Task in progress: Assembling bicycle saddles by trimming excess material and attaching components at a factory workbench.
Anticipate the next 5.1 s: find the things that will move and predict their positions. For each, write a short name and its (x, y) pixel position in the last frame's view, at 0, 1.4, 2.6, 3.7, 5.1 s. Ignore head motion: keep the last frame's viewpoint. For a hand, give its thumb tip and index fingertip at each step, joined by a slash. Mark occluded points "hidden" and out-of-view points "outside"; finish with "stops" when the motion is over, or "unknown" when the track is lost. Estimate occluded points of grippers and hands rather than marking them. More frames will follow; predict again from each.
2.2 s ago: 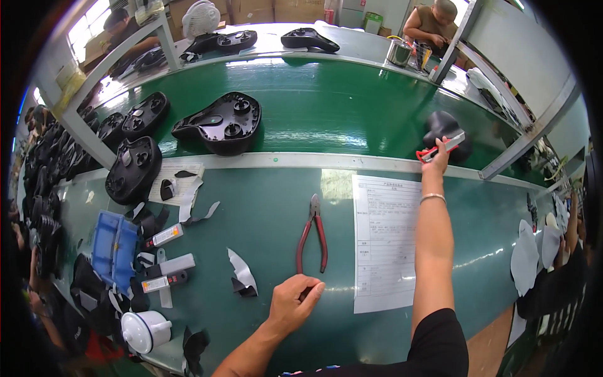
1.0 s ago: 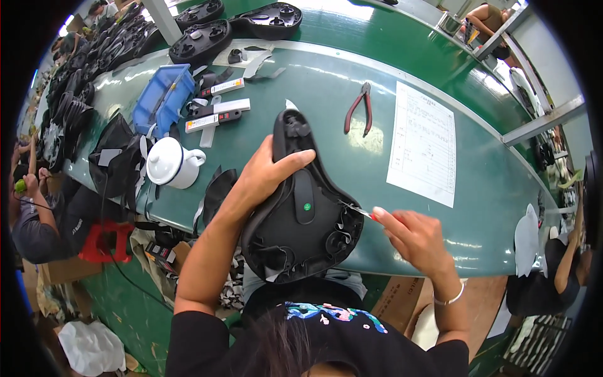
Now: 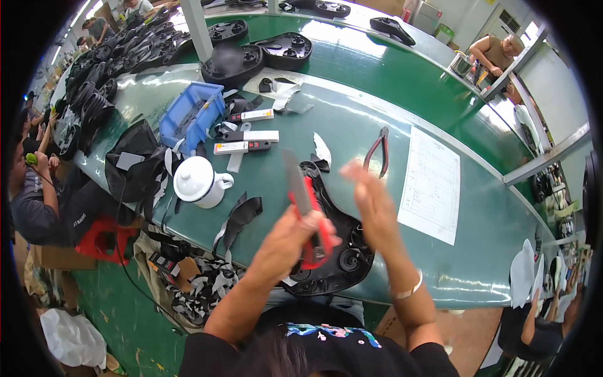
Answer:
red utility knife: (307, 215) (271, 238) (248, 219) (394, 256) (375, 269)
red-handled cutting pliers: (379, 151) (316, 221) (346, 153) (366, 170) (366, 170)
black bicycle saddle: (332, 240) (332, 240) (332, 240) (318, 234) (320, 238)
left hand: (321, 218)/(328, 216) (278, 269)/(280, 244) (264, 226)/(256, 212) (359, 251)/(349, 252) (346, 233)/(336, 251)
right hand: (357, 186)/(353, 173) (307, 249)/(321, 243) (341, 162)/(349, 152) (382, 274)/(399, 245) (374, 297)/(382, 270)

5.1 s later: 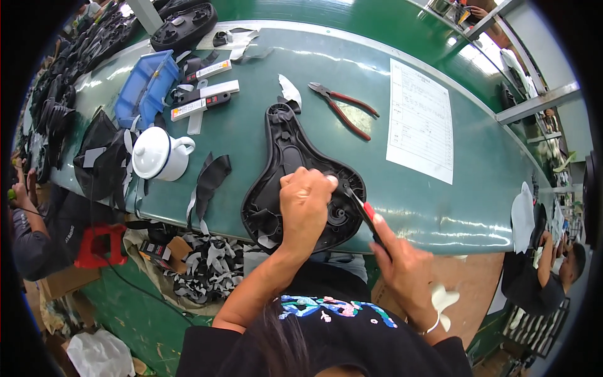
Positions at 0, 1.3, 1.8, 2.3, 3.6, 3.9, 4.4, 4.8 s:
red utility knife: (369, 217) (380, 202) (385, 185) (388, 226) (387, 208) (402, 186) (399, 218) (398, 191)
black bicycle saddle: (300, 188) (313, 166) (308, 170) (311, 194) (310, 189) (319, 187) (327, 219) (324, 180)
curved black and white trimmed strip: hidden (342, 130) (321, 119) stops
thin grey trimmed strip: hidden hidden hidden hidden hidden (329, 156) (275, 150) (230, 147)
left hand: (328, 178)/(320, 201) (322, 110)/(311, 121) (341, 114)/(326, 109) (319, 144)/(306, 140) (349, 144)/(342, 143) (279, 127)/(292, 126) (190, 121)/(188, 120) (310, 195)/(279, 163)
right hand: (372, 249)/(378, 218) (379, 229)/(387, 197) (396, 213)/(398, 181) (385, 239)/(396, 212) (391, 235)/(395, 205) (411, 206)/(405, 178) (404, 238)/(403, 205) (392, 216)/(397, 185)

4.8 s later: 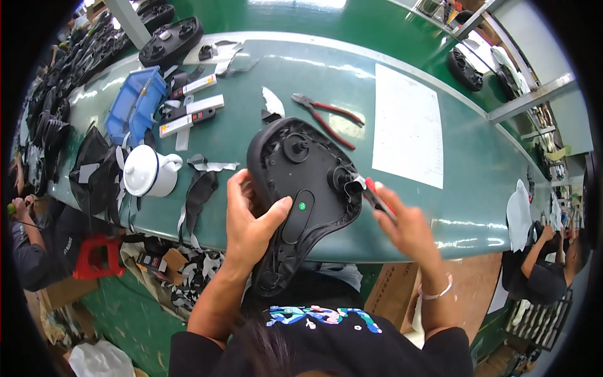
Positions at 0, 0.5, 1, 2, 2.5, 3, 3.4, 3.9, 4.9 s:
red utility knife: (378, 198) (381, 257) (419, 166) (403, 156) (400, 146) (398, 143) (402, 143) (405, 147) (407, 108)
black bicycle saddle: (300, 193) (311, 213) (285, 190) outside stops
white and black cover scrap: (272, 105) (272, 105) (272, 105) (272, 105) (352, 190) hidden hidden hidden hidden
bunch of grey and black scraps: (224, 56) (224, 56) (224, 56) (262, 64) (307, 191) hidden hidden hidden hidden
left hand: (287, 209)/(257, 178) (318, 250)/(274, 210) (251, 185)/(254, 159) (259, 67)/(261, 57) (341, 199)/(346, 187) (240, 206)/(225, 186) (289, 279)/(293, 271) (238, 233)/(234, 231) (331, 121)/(329, 123)
right hand: (374, 223)/(376, 191) (378, 267)/(391, 240) (409, 176)/(416, 165) (392, 157)/(394, 158) (390, 149)/(391, 150) (391, 149)/(391, 150) (395, 146)/(395, 147) (397, 146)/(397, 147) (394, 113)/(399, 113)

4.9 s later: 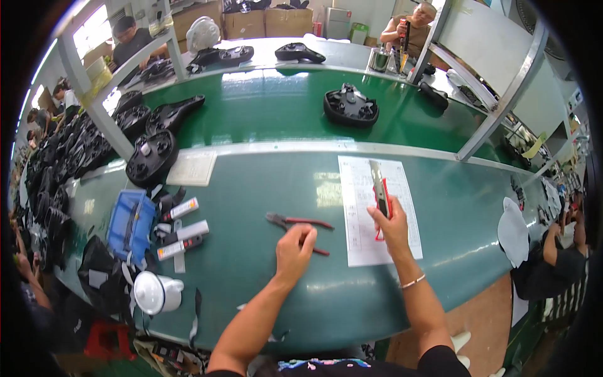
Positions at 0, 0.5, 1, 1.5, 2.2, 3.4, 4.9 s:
red utility knife: (382, 198) (347, 121) (350, 171) (333, 181) (332, 183) (330, 181) (344, 185)
black bicycle saddle: (351, 106) (346, 102) (334, 153) (318, 171) (312, 170) (322, 171) (321, 171)
left hand: (313, 232)/(312, 233) (317, 240)/(315, 242) (307, 228)/(309, 232) (309, 227)/(310, 231) (308, 229)/(309, 231) (306, 216)/(307, 219) (309, 219)/(308, 218)
right hand: (370, 207)/(375, 204) (339, 118)/(343, 119) (336, 172)/(336, 169) (324, 190)/(327, 184) (323, 190)/(326, 184) (321, 185)/(335, 178) (330, 193)/(337, 190)

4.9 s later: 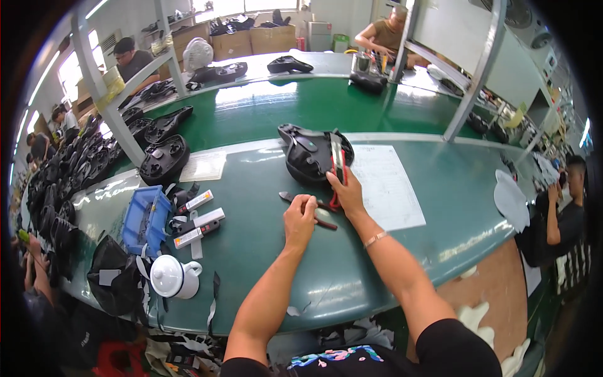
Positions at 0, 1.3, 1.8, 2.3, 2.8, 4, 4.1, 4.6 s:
red utility knife: (337, 168) (362, 274) (369, 270) (319, 249) (353, 281) (363, 258) (365, 255) (363, 267)
black bicycle saddle: (316, 155) (285, 285) (291, 306) (289, 299) (291, 293) (309, 285) (309, 285) (302, 265)
curled black and white trimmed strip: hidden hidden (327, 279) (316, 262) (258, 243) (151, 273) (239, 272) (250, 257)
left hand: (310, 198)/(309, 200) (271, 249)/(271, 251) (252, 287)/(253, 283) (316, 271)/(305, 261) (259, 236)/(267, 255) (146, 281)/(141, 270) (236, 276)/(226, 257) (292, 277)/(271, 257)
right hand: (326, 175)/(332, 174) (372, 285)/(349, 274) (356, 293)/(359, 259) (329, 265)/(323, 229) (362, 297)/(346, 272) (379, 267)/(354, 251) (382, 266)/(359, 245) (366, 287)/(360, 255)

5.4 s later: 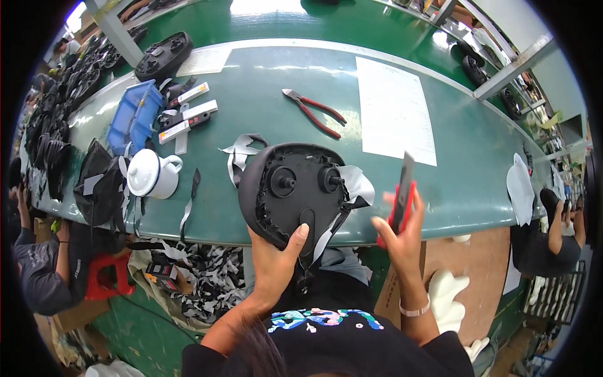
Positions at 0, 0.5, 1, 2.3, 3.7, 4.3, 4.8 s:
red utility knife: (402, 203) (465, 110) (407, 100) (354, 22) (343, 208) (336, 134) (320, 151)
black bicycle saddle: (295, 201) (306, 203) (211, 18) stops
black bicycle saddle: outside outside outside (299, 7) (251, 163) (268, 183) (263, 178)
small black and grey cover scrap: (356, 187) (458, 110) (325, 88) stops
left hand: (309, 230)/(276, 202) (288, 219)/(290, 175) (301, 77)/(295, 74) (295, 93)/(295, 94) (231, 153)/(230, 152) (277, 181)/(263, 155) (292, 190)/(280, 202)
right hand: (378, 217)/(399, 190) (450, 115)/(458, 112) (394, 107)/(398, 103) (346, 15)/(343, 14) (344, 226)/(344, 189) (322, 152)/(326, 123) (332, 168)/(301, 153)

